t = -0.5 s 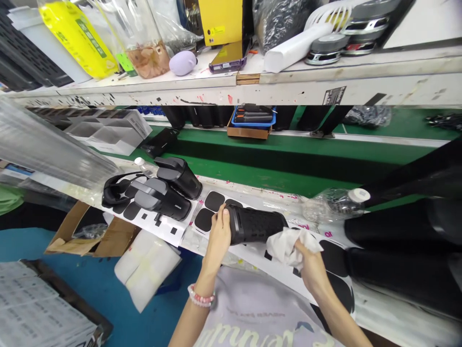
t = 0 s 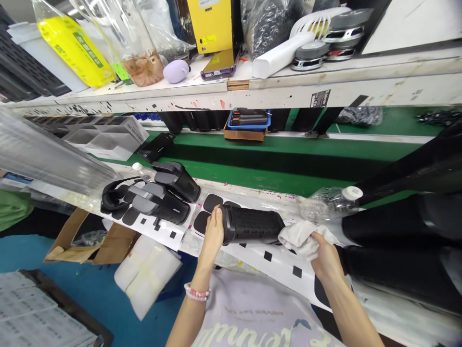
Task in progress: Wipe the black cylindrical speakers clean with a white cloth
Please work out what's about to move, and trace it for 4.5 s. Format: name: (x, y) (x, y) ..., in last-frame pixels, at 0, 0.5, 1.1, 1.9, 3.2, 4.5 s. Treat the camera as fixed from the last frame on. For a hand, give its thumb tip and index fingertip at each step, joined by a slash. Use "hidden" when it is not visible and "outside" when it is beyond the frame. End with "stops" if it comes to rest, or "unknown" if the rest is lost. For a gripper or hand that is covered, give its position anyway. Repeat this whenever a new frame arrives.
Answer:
black cylindrical speaker: (253, 225) (253, 224) (257, 222) (258, 218) (254, 218) (265, 225)
white cloth: (303, 239) (276, 217) (278, 220) (280, 224) (274, 225) hidden
left hand: (218, 209)/(221, 205) (228, 208)/(226, 202) (255, 203)/(243, 188) (263, 204)/(249, 187) (256, 201)/(244, 189) (271, 229)/(255, 188)
right hand: (308, 228)/(309, 230) (272, 214)/(274, 209) unknown

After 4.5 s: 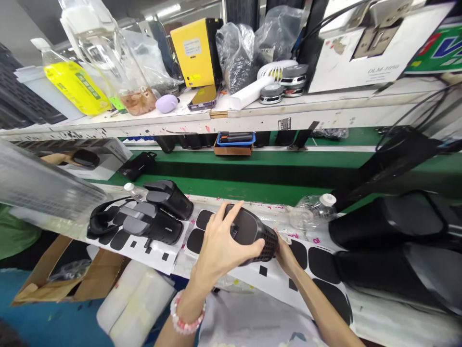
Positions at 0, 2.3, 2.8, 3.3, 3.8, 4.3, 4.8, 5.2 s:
black cylindrical speaker: (254, 236) (241, 233) stops
white cloth: hidden (253, 237) (218, 229) (218, 229) (217, 226) (217, 236) (218, 225) (218, 224)
left hand: (256, 239)/(241, 201) (211, 220)/(218, 222) (211, 221)/(217, 219) stops
right hand: (272, 230)/(267, 236) (241, 242)/(235, 237) (219, 240)/(207, 232) (217, 240)/(206, 234) (217, 241)/(206, 234) (220, 251)/(209, 246) (218, 238)/(208, 231) (218, 236)/(207, 231)

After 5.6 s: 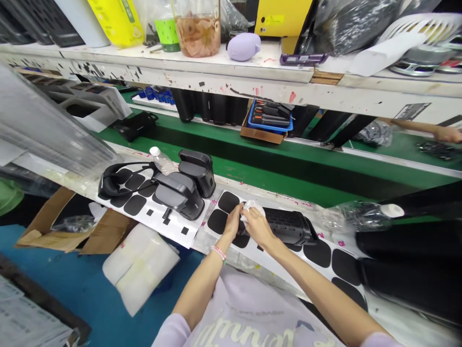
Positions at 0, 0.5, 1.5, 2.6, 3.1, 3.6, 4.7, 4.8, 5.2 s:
black cylindrical speaker: (277, 225) (277, 223) (278, 225) hidden (274, 224) (315, 216) (438, 238) (441, 240) (441, 243)
white cloth: (252, 209) (251, 206) (250, 209) (250, 222) (332, 246) (332, 249) hidden hidden hidden
right hand: (251, 222)/(240, 220) (251, 223)/(240, 220) (252, 222)/(242, 223) (260, 240)/(245, 239) (338, 243)/(334, 237) (374, 225)/(360, 221) outside outside outside

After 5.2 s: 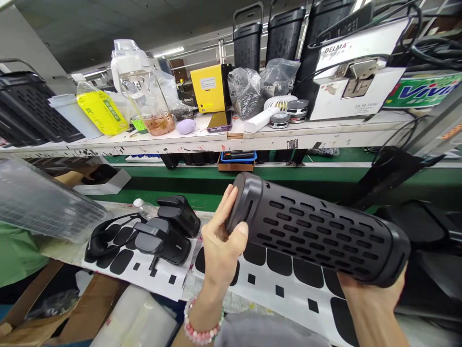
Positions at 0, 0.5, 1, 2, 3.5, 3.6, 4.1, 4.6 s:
black cylindrical speaker: (318, 230) (316, 232) (321, 236) (319, 235) (317, 237) (320, 236) (315, 236) (263, 251)
white cloth: (300, 261) (300, 261) (300, 261) (300, 261) (300, 261) (300, 261) (300, 261) (312, 259)
left hand: (244, 221)/(236, 191) (244, 222)/(235, 192) (245, 225)/(237, 193) (244, 225)/(237, 194) (251, 235)/(240, 195) (254, 240)/(240, 194) (255, 232)/(236, 194) (235, 244)/(232, 238)
right hand: (392, 243)/(374, 229) (391, 243)/(376, 233) (396, 248)/(380, 235) (393, 248)/(377, 236) (382, 251)/(371, 241) (384, 251)/(373, 241) (375, 243)/(371, 236) (310, 253)/(307, 260)

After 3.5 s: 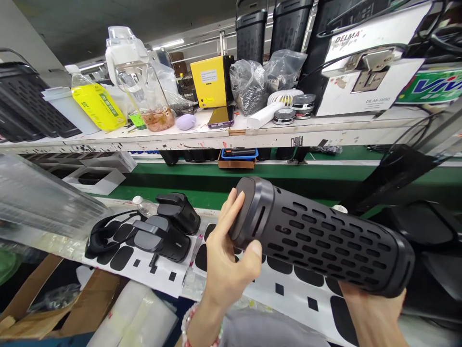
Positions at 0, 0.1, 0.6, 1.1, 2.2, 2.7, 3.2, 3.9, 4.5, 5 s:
black cylindrical speaker: (321, 238) (324, 237) (319, 237) (264, 250) (275, 253) (275, 253) (275, 253) (275, 253) (265, 250) (264, 252)
white cloth: hidden hidden (337, 279) (316, 256) (409, 259) (413, 250) (435, 269) (291, 248) (216, 237) (213, 236)
clear plastic bottle with white cap: (339, 210) (339, 210) (339, 210) (339, 210) (375, 213) (360, 197) (336, 212) (325, 221) stops
left hand: (253, 238)/(242, 195) (256, 243)/(243, 194) (258, 234)/(238, 194) (235, 243)/(232, 236) (333, 227)/(330, 203) (318, 209)/(346, 214) (315, 219)/(335, 206) (267, 237)/(251, 210) (238, 259)/(235, 226) (236, 257)/(234, 226)
right hand: (388, 252)/(377, 242) (389, 253)/(379, 243) (381, 245)/(377, 238) (311, 252)/(308, 259) (370, 258)/(363, 252) (362, 241)/(363, 236) (384, 261)/(380, 253) unknown

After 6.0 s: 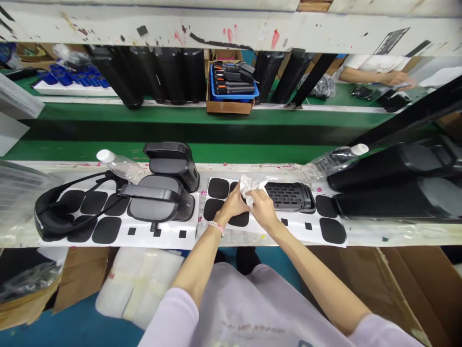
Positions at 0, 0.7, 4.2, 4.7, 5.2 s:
black cylindrical speaker: (276, 196) (278, 195) (329, 189) (330, 202) (377, 217)
white cloth: (252, 188) (281, 203) (402, 158) (461, 160) outside
left hand: (255, 208)/(250, 182) (257, 207)/(245, 177) (315, 189)/(280, 167) (273, 195)/(266, 186) (365, 236)/(322, 165)
right hand: (254, 201)/(247, 198) (272, 206)/(274, 200) (397, 160)/(407, 158) outside outside

